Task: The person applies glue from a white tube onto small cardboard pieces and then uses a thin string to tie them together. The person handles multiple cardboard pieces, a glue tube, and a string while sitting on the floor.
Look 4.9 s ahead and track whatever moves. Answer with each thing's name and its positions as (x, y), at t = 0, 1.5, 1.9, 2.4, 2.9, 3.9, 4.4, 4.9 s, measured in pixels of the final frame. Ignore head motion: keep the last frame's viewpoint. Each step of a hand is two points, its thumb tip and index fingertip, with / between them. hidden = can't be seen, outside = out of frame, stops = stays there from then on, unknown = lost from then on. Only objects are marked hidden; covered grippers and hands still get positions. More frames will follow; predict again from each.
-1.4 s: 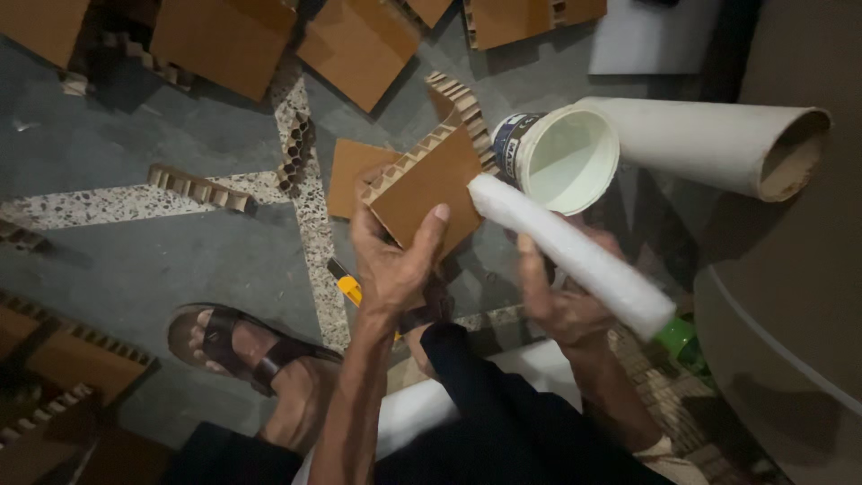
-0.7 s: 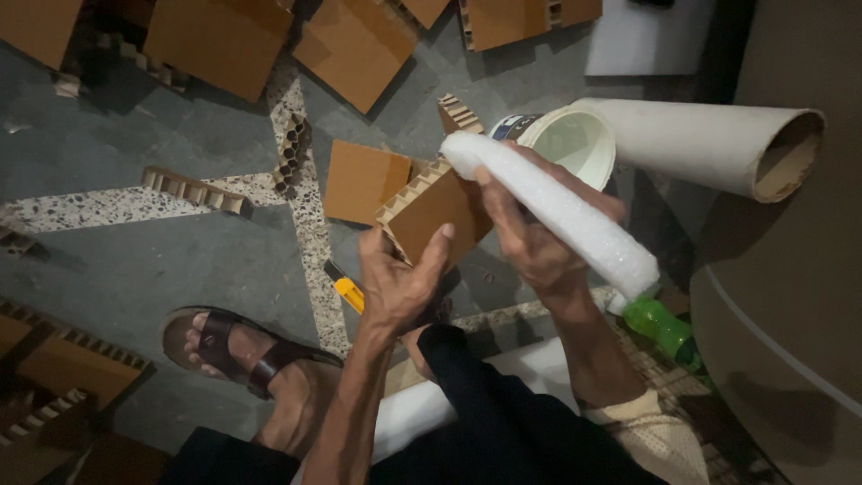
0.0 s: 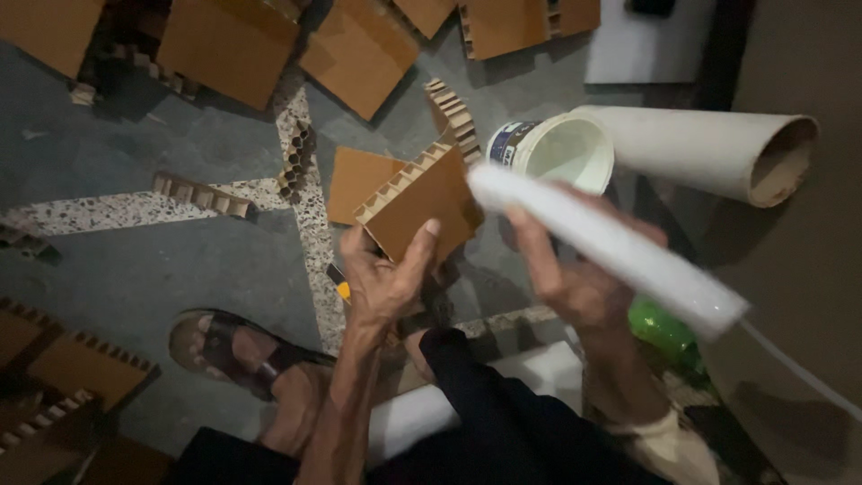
white foam glue applicator stick: (606, 248) (567, 254) (637, 243) (665, 242) (592, 246) (551, 227) (556, 232) (577, 235)
grooved honeycomb cardboard piece: (426, 189) (418, 182) (418, 185) (411, 188) (399, 213) (216, 231) stops
left hand: (431, 220)/(428, 216) (432, 219)/(424, 201) (426, 221)/(424, 206) (404, 220)/(402, 202) (372, 268)/(383, 201) (77, 268)/outside (98, 310)/(57, 337) (52, 284)/(11, 306)
right hand: (523, 206)/(528, 215) (493, 211)/(514, 196) (537, 195)/(543, 189) (565, 210)/(565, 219) (501, 208)/(504, 219) (492, 242)/(511, 208) (499, 245)/(519, 215) (511, 240)/(531, 217)

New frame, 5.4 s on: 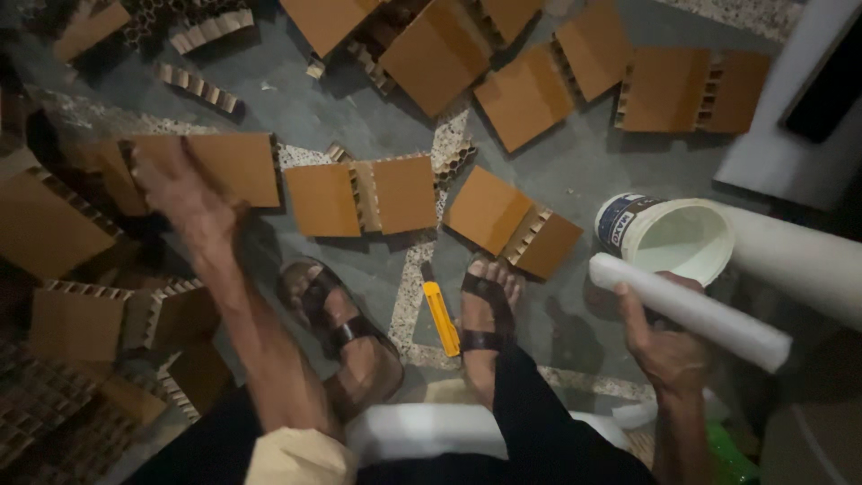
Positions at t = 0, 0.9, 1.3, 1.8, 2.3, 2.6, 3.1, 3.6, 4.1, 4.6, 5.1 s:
white foam glue applicator stick: (690, 310) (654, 233) (632, 228) (623, 236) (771, 292) (769, 318) (750, 340) (688, 323) (698, 285) (726, 298) (720, 347)
grooved honeycomb cardboard piece: (182, 171) (370, 155) (510, 142) (562, 171) (626, 152) (568, 172) (569, 207) (567, 218) (546, 223) (547, 211) (551, 213)
left hand: (223, 173)/(174, 141) (423, 206)/(410, 187) (517, 214)/(512, 205) (612, 247)/(586, 218) (599, 215)/(618, 174) (490, 199)/(473, 173) (535, 248)/(541, 230) (533, 248)/(539, 234) (523, 248)/(533, 243) (510, 240)/(526, 218) (508, 244)/(522, 227)
right hand: (619, 295)/(652, 281) (636, 235)/(639, 221) (626, 247)/(629, 228) (638, 246)/(641, 240) (722, 277)/(748, 272) (725, 302)/(720, 302) (697, 321)/(708, 314) (635, 268)/(638, 270) (633, 247)/(625, 241) (650, 242)/(657, 225) (626, 292)/(643, 285)

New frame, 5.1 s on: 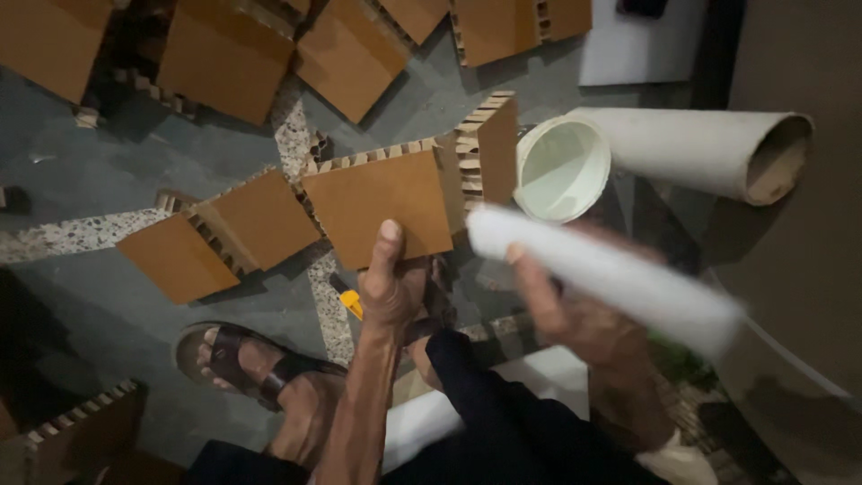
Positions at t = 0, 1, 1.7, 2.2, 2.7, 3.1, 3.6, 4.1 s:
white foam glue applicator stick: (606, 278) (555, 274) (560, 177) (530, 169) (532, 151) (643, 165) (666, 221) (579, 241)
grooved honeycomb cardboard piece: (408, 193) (391, 178) (424, 131) (431, 120) (432, 119) (435, 112) (430, 148) (443, 160)
left hand: (389, 233)/(402, 206) (376, 214)/(401, 179) (451, 169)/(474, 124) (492, 195)/(497, 123) (506, 193)/(497, 124) (458, 154)/(446, 97) (412, 198)/(395, 174) (446, 211)/(443, 199)
right hand: (510, 248)/(519, 240) (483, 251)/(485, 242) (555, 192)/(550, 153) (549, 155)/(544, 151) (541, 174)/(544, 161) (606, 182)/(620, 164) (617, 238)/(615, 241) (531, 221)/(550, 214)

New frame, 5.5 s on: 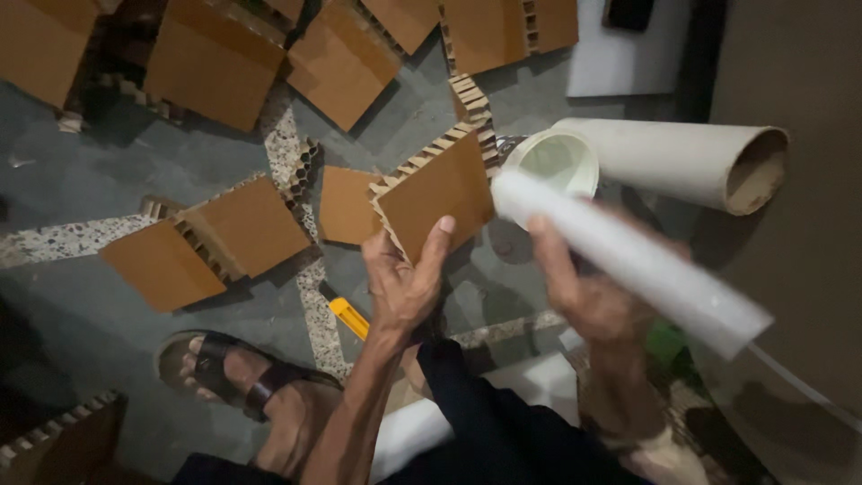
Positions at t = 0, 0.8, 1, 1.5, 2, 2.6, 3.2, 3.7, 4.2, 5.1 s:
white foam glue applicator stick: (629, 260) (575, 213) (558, 274) (588, 229) (610, 240) (639, 280) (537, 252) (527, 222) (538, 285) (579, 214)
grooved honeycomb cardboard piece: (439, 182) (433, 185) (424, 171) (423, 170) (429, 174) (397, 154) (415, 177) (416, 188) (408, 185) (329, 180)
left hand: (444, 223)/(443, 215) (445, 220)/(439, 210) (429, 212)/(420, 203) (431, 215)/(424, 208) (435, 219)/(428, 214) (399, 197)/(396, 185) (421, 213)/(421, 204) (423, 217)/(423, 212) (416, 215)/(418, 215) (325, 209)/(330, 212)
right hand: (549, 213)/(539, 216) (490, 173)/(493, 177) (489, 239)/(493, 246) (496, 183)/(508, 185) (511, 203)/(515, 208) (585, 255)/(597, 228) (516, 235)/(527, 193) (497, 221)/(496, 178) (527, 260)/(507, 243) (576, 232)/(568, 219)

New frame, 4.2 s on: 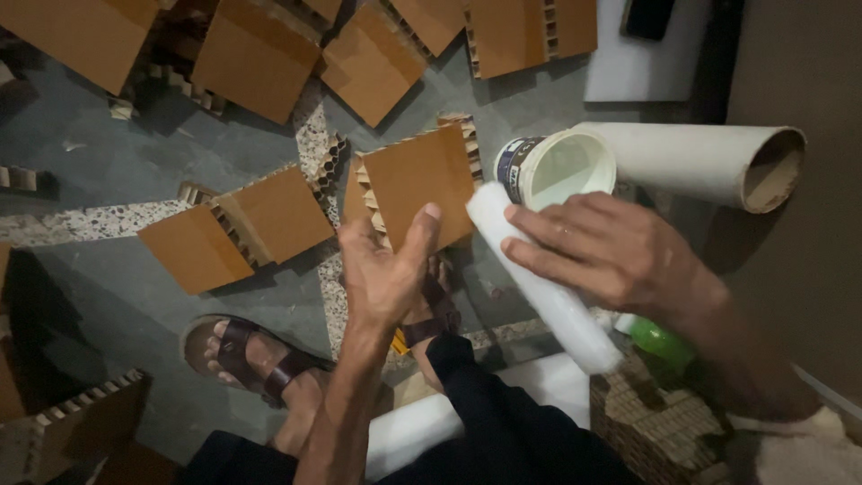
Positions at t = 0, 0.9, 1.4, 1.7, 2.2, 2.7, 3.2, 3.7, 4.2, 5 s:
white foam glue applicator stick: (544, 280) (583, 223) (589, 218) stops
grooved honeycomb cardboard piece: (422, 183) (348, 176) (374, 197) (410, 219) (354, 181) (318, 243) (240, 168) (271, 190) (264, 197) (277, 189)
left hand: (428, 211)/(430, 213) (343, 202)/(347, 207) (359, 225)/(350, 213) (377, 256)/(373, 238) (333, 210)/(305, 194) (347, 295)/(291, 234) (266, 205)/(211, 184) (208, 211)/(247, 220) (202, 218)/(237, 230) (308, 209)/(200, 203)
right hand: (534, 258)/(514, 241) (578, 241)/(570, 229) (512, 275)/(496, 244) (542, 178)/(484, 108) (411, 218)/(433, 204) (362, 267)/(372, 242) (285, 195)/(292, 168) (326, 212)/(323, 174) (316, 220)/(317, 187) (516, 229)/(515, 221)

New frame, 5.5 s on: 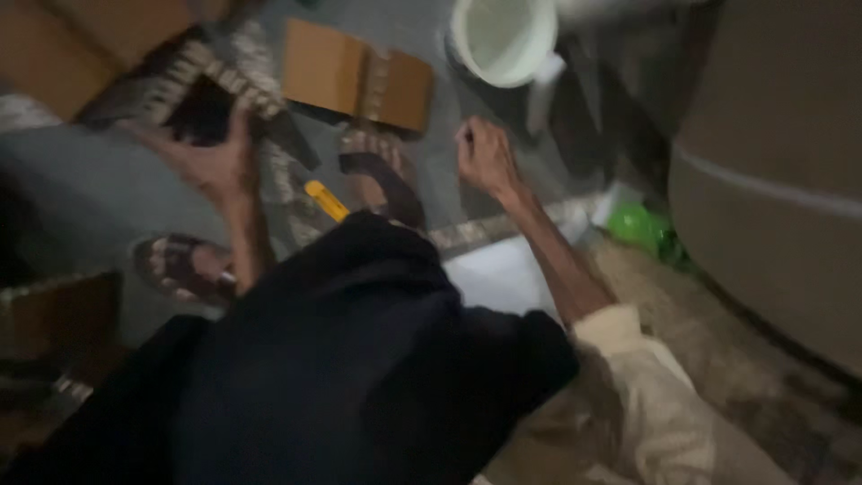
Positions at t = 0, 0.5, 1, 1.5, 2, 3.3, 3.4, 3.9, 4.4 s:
grooved honeycomb cardboard piece: (202, 88) (201, 73) (189, 64) (198, 64) (231, 59) outside outside (250, 21) hidden
thin elastic string loop: (393, 123) (234, 86) (201, 99) (208, 99) (252, 105) hidden hidden (247, 18) hidden
left hand: (246, 117)/(127, 125) (210, 88)/(134, 78) (130, 90)/(128, 63) (121, 109)/(113, 31) (181, 107)/(179, 48) (179, 30)/outside (191, 31)/outside (212, 42)/(194, 21) (235, 68)/(191, 47)
right hand: (461, 130)/(466, 128) (244, 75)/(248, 67) (278, 63)/(251, 36) (282, 70)/(203, 3) (305, 107)/(248, 8) outside outside (274, 11)/outside outside

